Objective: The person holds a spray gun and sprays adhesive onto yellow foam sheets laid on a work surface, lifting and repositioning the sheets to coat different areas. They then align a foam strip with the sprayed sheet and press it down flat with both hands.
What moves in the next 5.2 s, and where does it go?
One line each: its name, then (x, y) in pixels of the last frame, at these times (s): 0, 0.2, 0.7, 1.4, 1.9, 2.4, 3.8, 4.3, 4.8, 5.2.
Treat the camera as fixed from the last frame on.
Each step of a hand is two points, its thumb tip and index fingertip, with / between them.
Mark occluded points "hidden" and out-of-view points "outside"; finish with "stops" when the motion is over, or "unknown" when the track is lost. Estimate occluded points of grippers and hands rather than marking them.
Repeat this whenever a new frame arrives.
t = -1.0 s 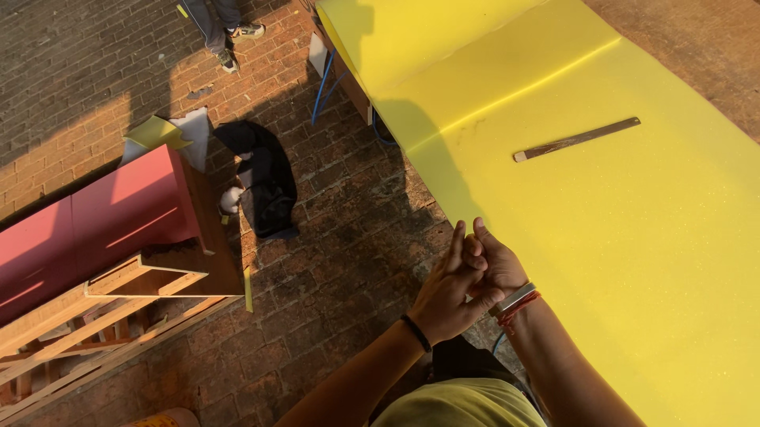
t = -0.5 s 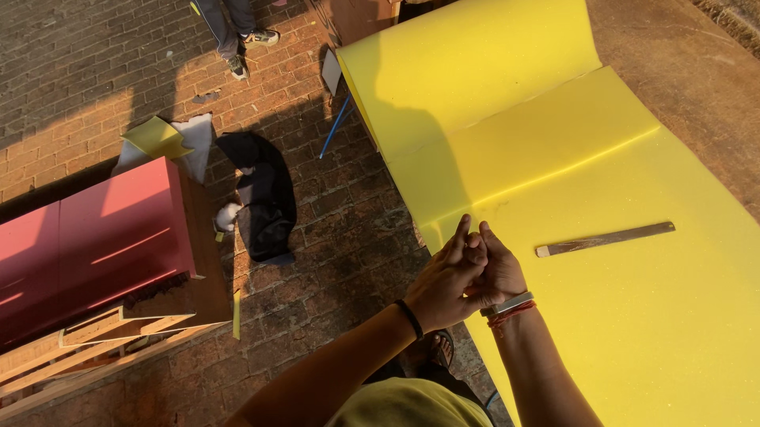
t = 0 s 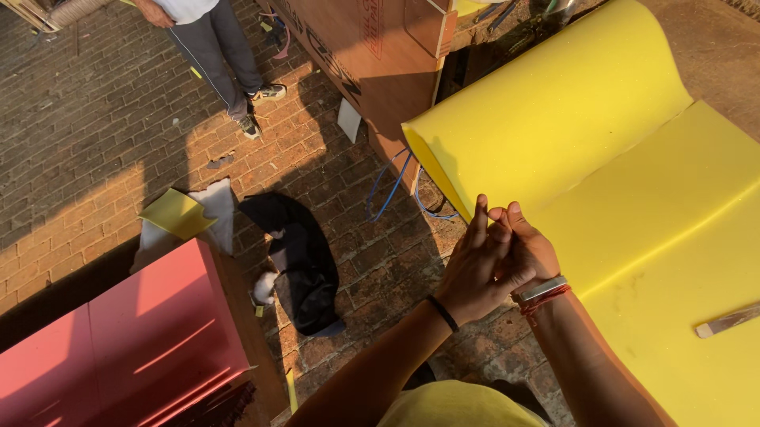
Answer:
left hand: (531, 272)/(509, 208) (500, 273)/(486, 253) (465, 215)/(456, 176) (415, 143)/(422, 121) (375, 129)/(391, 91) (400, 138)/(426, 104) (384, 141)/(400, 124) (356, 111)/(377, 87) (343, 94)/(361, 65) (344, 100)/(375, 90)
right hand: (518, 205)/(497, 218) (489, 194)/(480, 218) (460, 163)/(448, 182) (428, 92)/(415, 109) (406, 98)/(391, 104) (435, 112)/(418, 113) (410, 96)/(395, 108) (390, 88)/(372, 93) (385, 86)/(369, 85) (402, 95)/(388, 103)

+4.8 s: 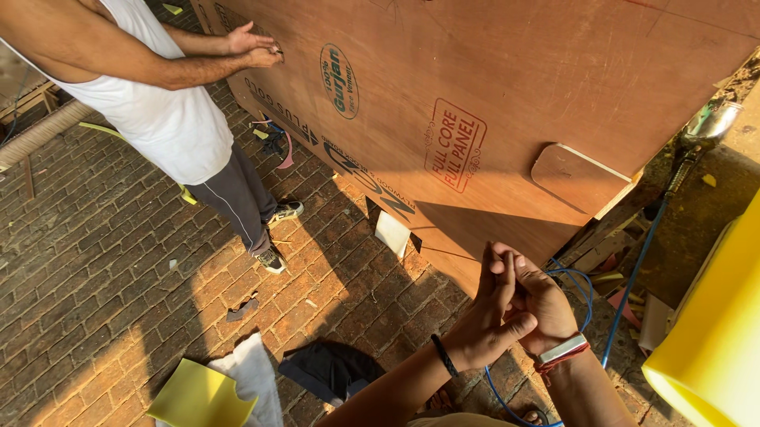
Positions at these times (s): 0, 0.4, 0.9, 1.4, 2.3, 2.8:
metal spray gun with cup and blue hose: (703, 133) (703, 133) (703, 133) (713, 154) outside outside
left hand: (525, 320)/(502, 246) (519, 322)/(529, 277) (512, 292)/(515, 296) (543, 272)/(546, 285) (517, 261)/(524, 262) (481, 311)/(493, 308)
right hand: (529, 260)/(506, 262) (543, 261)/(527, 274) (645, 291)/(635, 314) (637, 205)/(662, 207) (678, 189)/(694, 189) (674, 317)/(678, 303)

